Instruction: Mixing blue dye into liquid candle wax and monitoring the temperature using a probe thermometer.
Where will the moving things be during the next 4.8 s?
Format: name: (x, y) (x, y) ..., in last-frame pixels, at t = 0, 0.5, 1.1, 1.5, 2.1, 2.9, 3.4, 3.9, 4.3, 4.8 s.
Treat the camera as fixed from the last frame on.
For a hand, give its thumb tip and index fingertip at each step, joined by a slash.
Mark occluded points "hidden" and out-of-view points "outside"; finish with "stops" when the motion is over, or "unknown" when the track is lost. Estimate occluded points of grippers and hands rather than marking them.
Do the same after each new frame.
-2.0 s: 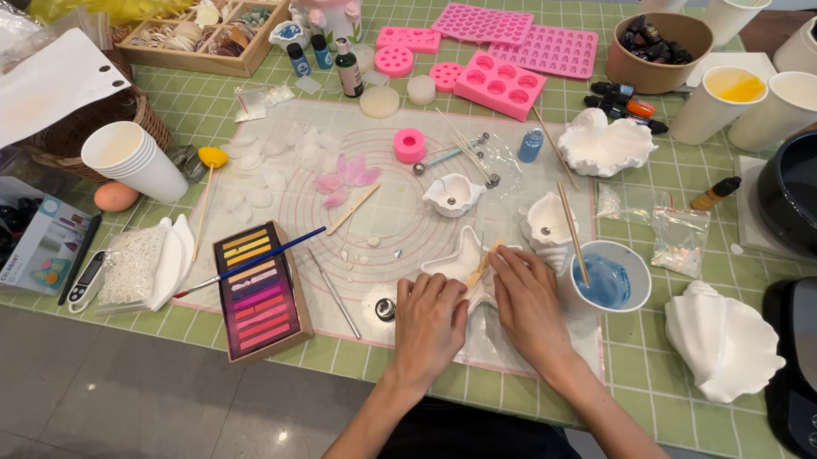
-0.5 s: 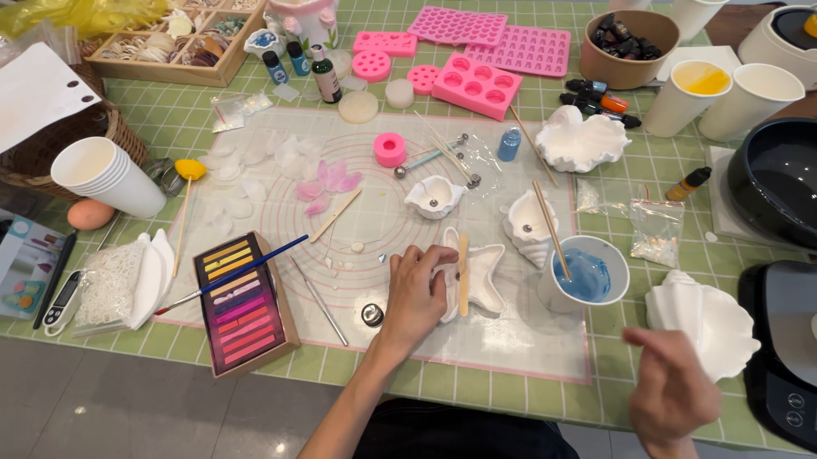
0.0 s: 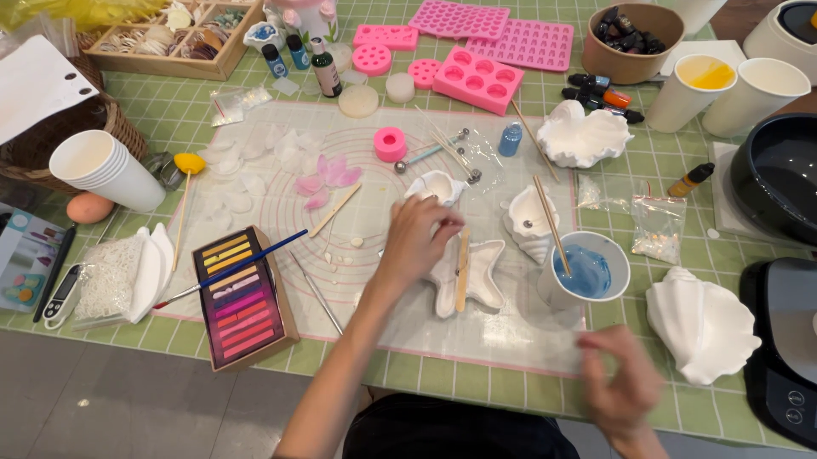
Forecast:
left hand: (459, 229)/(458, 225) (477, 255)/(477, 247) (470, 214)/(462, 211) (472, 244)/(473, 240) (472, 247)/(471, 247) (384, 235)/(385, 211) (365, 240)/(381, 209) (372, 218)/(367, 218) (484, 247)/(473, 209) (566, 228)/(531, 189)
right hand: (590, 345)/(590, 333) (541, 339)/(537, 331) (487, 318)/(497, 289) (484, 319)/(495, 292) (482, 316)/(492, 291) (481, 316)/(491, 288) (481, 316)/(490, 288) (487, 321)/(495, 289) (640, 344)/(647, 308) (553, 306)/(614, 246)

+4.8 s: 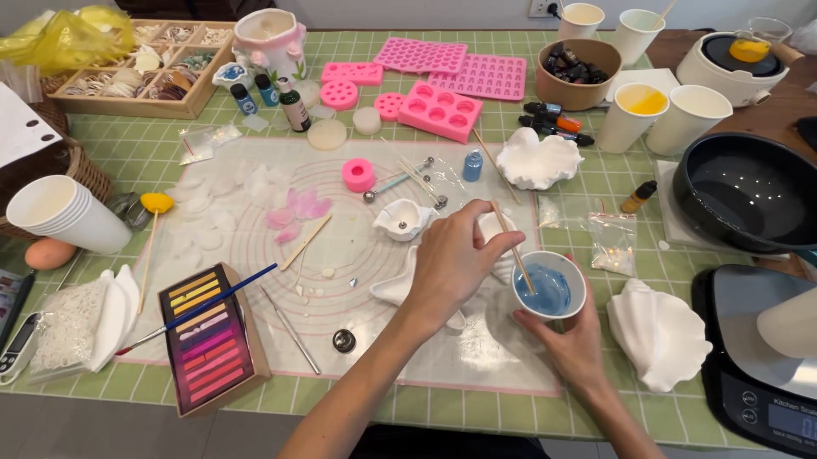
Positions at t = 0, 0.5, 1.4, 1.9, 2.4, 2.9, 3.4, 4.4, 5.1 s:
paper cup of blue wax: (548, 287) (550, 284) (548, 288) (548, 288) (548, 288) (550, 290) (546, 302) stops
pair of wooden chopsticks: (513, 247) (542, 231) (550, 240) (553, 252) (547, 245) (549, 270) (556, 260) (545, 270) (536, 263)
left hand: (522, 243)/(487, 207) (561, 229)/(542, 239) (571, 250)/(556, 252) (569, 257)/(554, 264) (566, 246)/(548, 254) (557, 256)/(559, 247) (565, 261)/(566, 251) (558, 268)/(556, 262) (556, 260)/(548, 260)
right hand: (519, 318)/(571, 255) (522, 315)/(555, 264) (430, 325)/(440, 276) (436, 324)/(441, 284) (544, 315)/(608, 258) (526, 319)/(560, 259) (524, 329)/(556, 267) stops

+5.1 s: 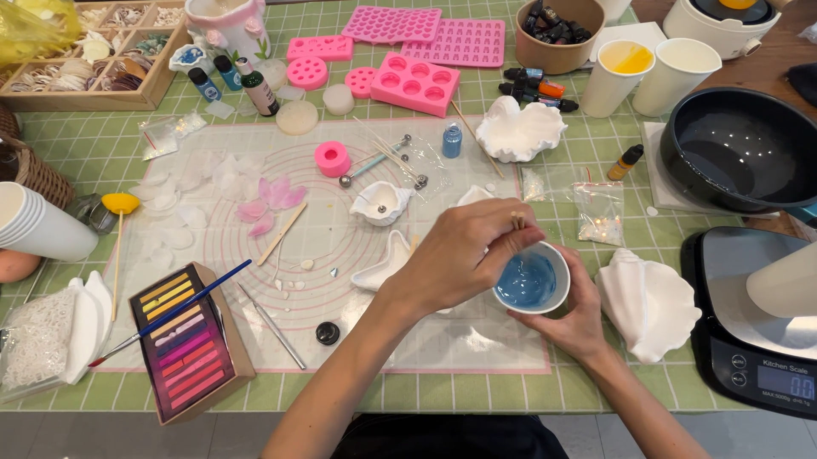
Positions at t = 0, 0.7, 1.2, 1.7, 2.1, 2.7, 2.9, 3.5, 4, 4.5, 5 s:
pair of wooden chopsticks: (520, 242) (525, 237) (523, 237) (516, 247) (515, 228) (523, 237) (507, 231) (506, 225) (507, 226) (507, 226) (513, 231)
left hand: (537, 241)/(531, 240) (539, 239)/(532, 236) (540, 235)/(526, 234) (537, 234)/(524, 238) (537, 222)/(529, 226) (539, 228)/(533, 234) (523, 216)/(514, 218) (521, 207)/(511, 213) (524, 207)/(513, 214) (526, 208)/(512, 216) (539, 212)/(517, 220)

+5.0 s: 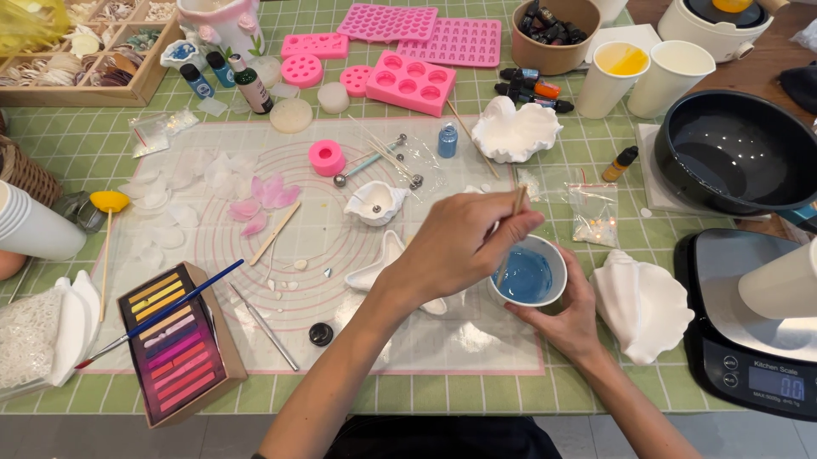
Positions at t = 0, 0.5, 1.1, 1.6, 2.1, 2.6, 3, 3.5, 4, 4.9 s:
paper cup of blue wax: (527, 272) (531, 267) (522, 252) stops
pair of wooden chopsticks: (511, 232) (522, 236) (507, 214) (503, 198) stops
digital probe thermometer: hidden hidden hidden hidden outside outside outside outside outside (215, 277)
left hand: (536, 214)/(515, 221) (545, 216)/(537, 224) (524, 175)/(497, 142) (539, 149)/(516, 103) (420, 199)/(412, 194) (98, 253)/(99, 246) outside outside outside (235, 216)/(219, 185)
right hand: (509, 307)/(542, 244) (513, 302)/(543, 241) (611, 291)/(651, 207) (675, 258)/(725, 194) (463, 262)/(460, 251) (324, 281)/(319, 273) (265, 299)/(259, 292) (244, 296)/(240, 294) (262, 273)/(250, 256) (423, 343)/(431, 340)

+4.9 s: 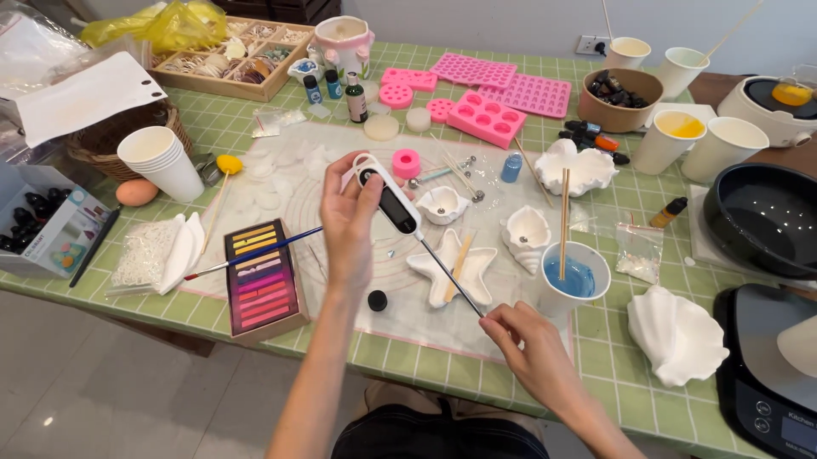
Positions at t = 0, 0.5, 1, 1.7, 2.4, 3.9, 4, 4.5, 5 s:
digital probe thermometer: (389, 199) (390, 170) (441, 112) (549, 79) (561, 101) (560, 128) stops
left hand: (376, 179)/(366, 156) (351, 142)/(339, 127) (398, 110)/(383, 76) (508, 98)/(500, 60) (537, 129)/(528, 98) (550, 150)/(544, 124) stops
right hand: (485, 327)/(490, 328) (503, 316)/(503, 322) (740, 258)/(700, 262) (680, 225)/(657, 232) (648, 227)/(625, 235) stops

